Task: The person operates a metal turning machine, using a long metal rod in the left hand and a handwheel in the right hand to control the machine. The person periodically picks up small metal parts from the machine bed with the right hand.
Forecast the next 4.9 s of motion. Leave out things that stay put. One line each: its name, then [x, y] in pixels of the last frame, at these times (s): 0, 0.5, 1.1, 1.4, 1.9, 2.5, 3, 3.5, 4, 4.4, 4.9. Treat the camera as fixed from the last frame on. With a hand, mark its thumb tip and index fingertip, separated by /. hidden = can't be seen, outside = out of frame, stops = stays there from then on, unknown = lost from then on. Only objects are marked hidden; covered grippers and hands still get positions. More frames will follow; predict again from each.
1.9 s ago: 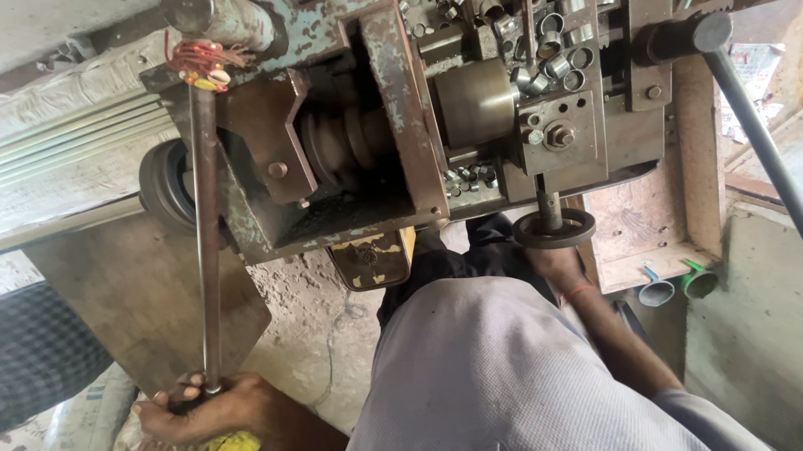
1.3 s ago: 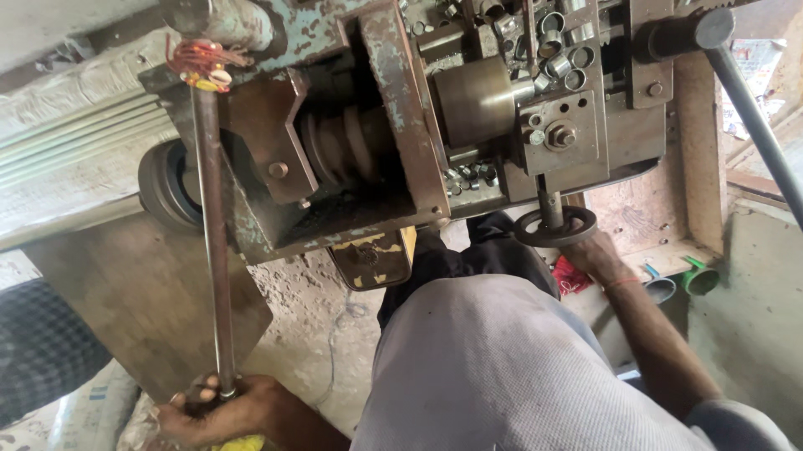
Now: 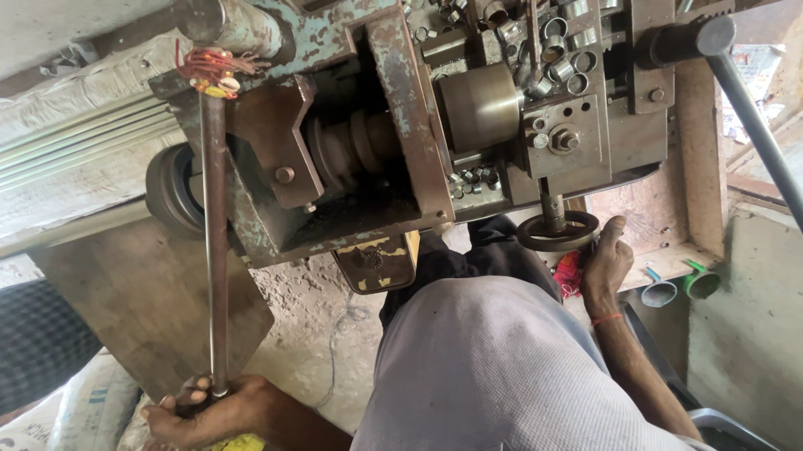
right hand: [623, 220]/[594, 258] [580, 239]/[577, 232] [527, 249]/[529, 241] [552, 240]/[552, 228] [619, 225]/[582, 248] [531, 240]/[531, 248] [525, 255]/[530, 251] [551, 253]/[551, 229] [596, 229]/[564, 247] [621, 219]/[587, 255] [537, 233]/[534, 230]

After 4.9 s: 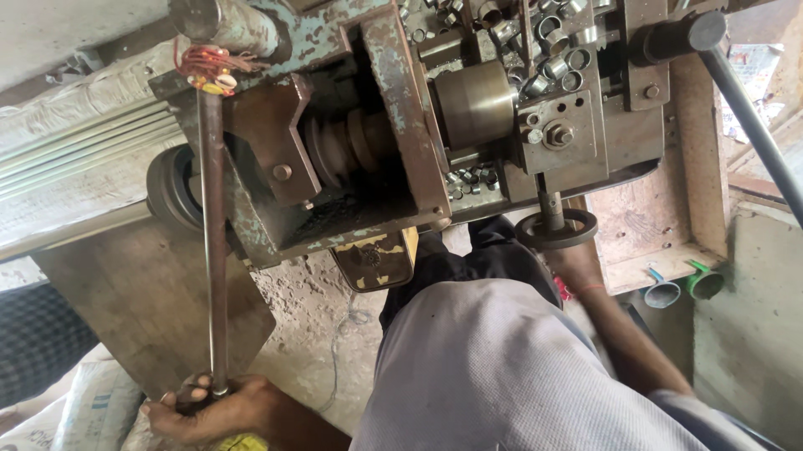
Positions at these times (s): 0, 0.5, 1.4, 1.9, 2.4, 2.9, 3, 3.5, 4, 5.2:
left hand: [147, 412]/[171, 403] [204, 391]/[171, 404] [149, 415]/[171, 403] [146, 420]/[173, 409] [146, 413]/[170, 404] [148, 413]/[180, 410] [140, 417]/[173, 406] [147, 415]/[172, 407] stops
right hand: [535, 231]/[533, 228] [544, 229]/[536, 218] [607, 223]/[574, 229] [611, 218]/[581, 255] [574, 244]/[567, 250] [544, 241]/[525, 233] [540, 252]/[528, 247] [563, 234]/[546, 252] [617, 216]/[584, 254] [531, 243]/[529, 246]

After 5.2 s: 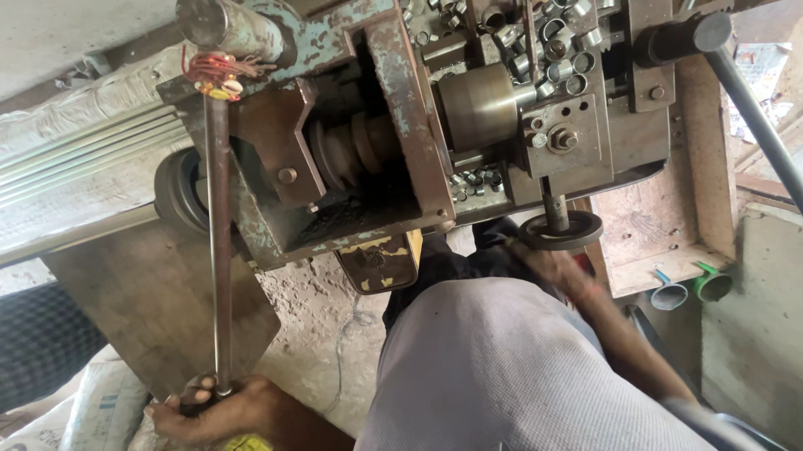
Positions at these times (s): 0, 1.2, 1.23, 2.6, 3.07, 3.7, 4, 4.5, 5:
right hand: [534, 246]/[533, 249] [624, 222]/[594, 259] [616, 225]/[587, 258] [547, 235]/[540, 231] [613, 226]/[575, 244] [542, 244]/[541, 256] [582, 241]/[578, 235] [542, 243]/[541, 234] [533, 250]/[536, 245]

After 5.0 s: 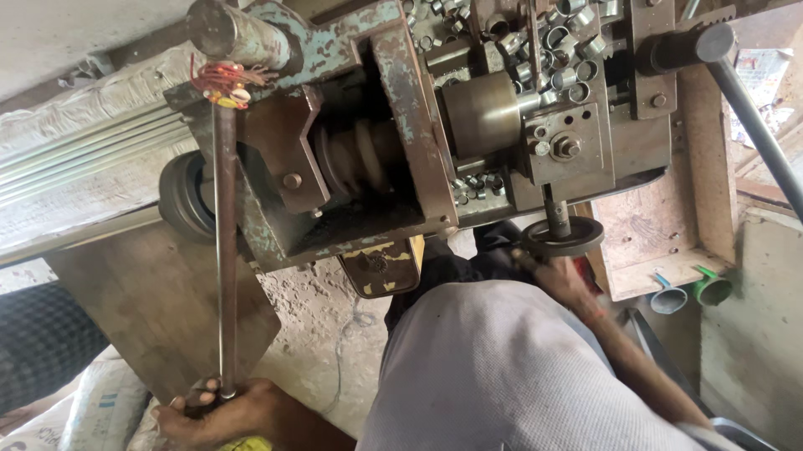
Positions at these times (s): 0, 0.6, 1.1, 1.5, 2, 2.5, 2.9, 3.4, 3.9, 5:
right hand: [533, 249]/[536, 245] [616, 224]/[584, 259] [524, 249]/[527, 247] [541, 260]/[535, 259] [537, 254]/[532, 255] [569, 240]/[552, 257] [622, 226]/[582, 244] [525, 249]/[528, 248] [541, 244]/[527, 233] [618, 229]/[578, 255]

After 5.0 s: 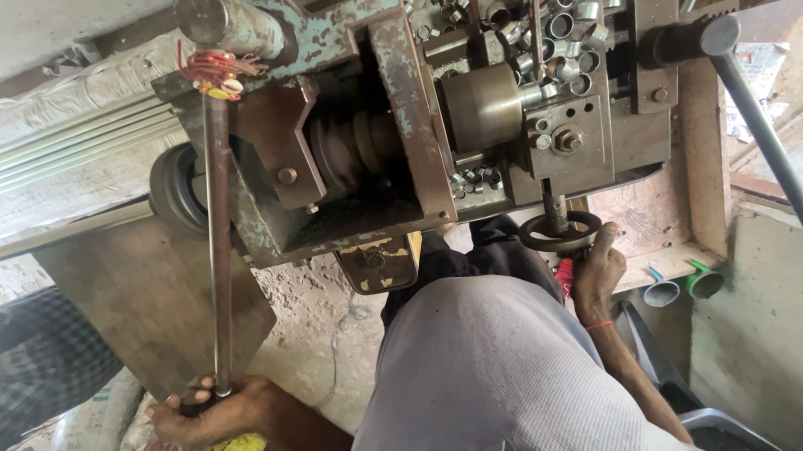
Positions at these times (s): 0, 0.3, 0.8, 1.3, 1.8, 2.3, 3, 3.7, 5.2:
left hand: [151, 412]/[176, 402] [153, 414]/[177, 404] [154, 410]/[176, 402] [171, 411]/[190, 398] [150, 414]/[176, 406] [153, 410]/[174, 403] [154, 414]/[176, 402] [163, 417]/[187, 408] [158, 413]/[179, 404]
right hand: [616, 226]/[576, 251] [627, 219]/[593, 257] [550, 235]/[548, 233] [550, 234]/[536, 228] [559, 235]/[559, 226] [613, 224]/[574, 238] [525, 245]/[526, 249] [548, 233]/[537, 229] [588, 236]/[564, 265]

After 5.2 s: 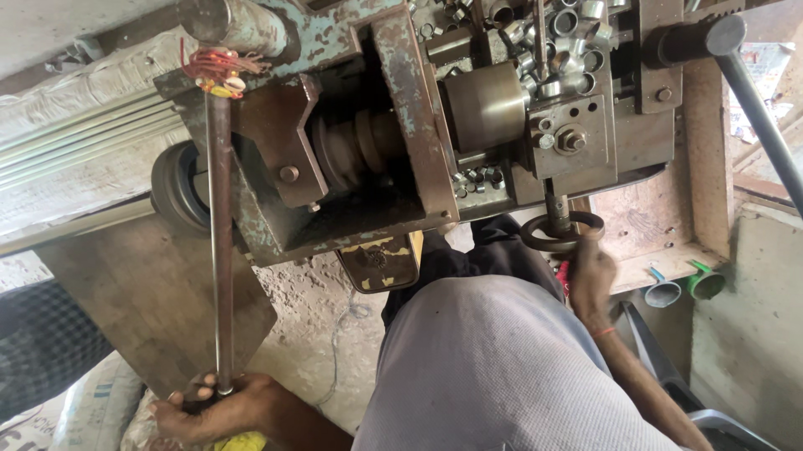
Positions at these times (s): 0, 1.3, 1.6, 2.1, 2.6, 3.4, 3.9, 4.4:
right hand: [588, 234]/[564, 264] [543, 239]/[548, 229] [600, 227]/[566, 240] [627, 216]/[594, 255] [577, 235]/[572, 237] [554, 246]/[542, 238] [600, 229]/[567, 242] [624, 215]/[593, 256]

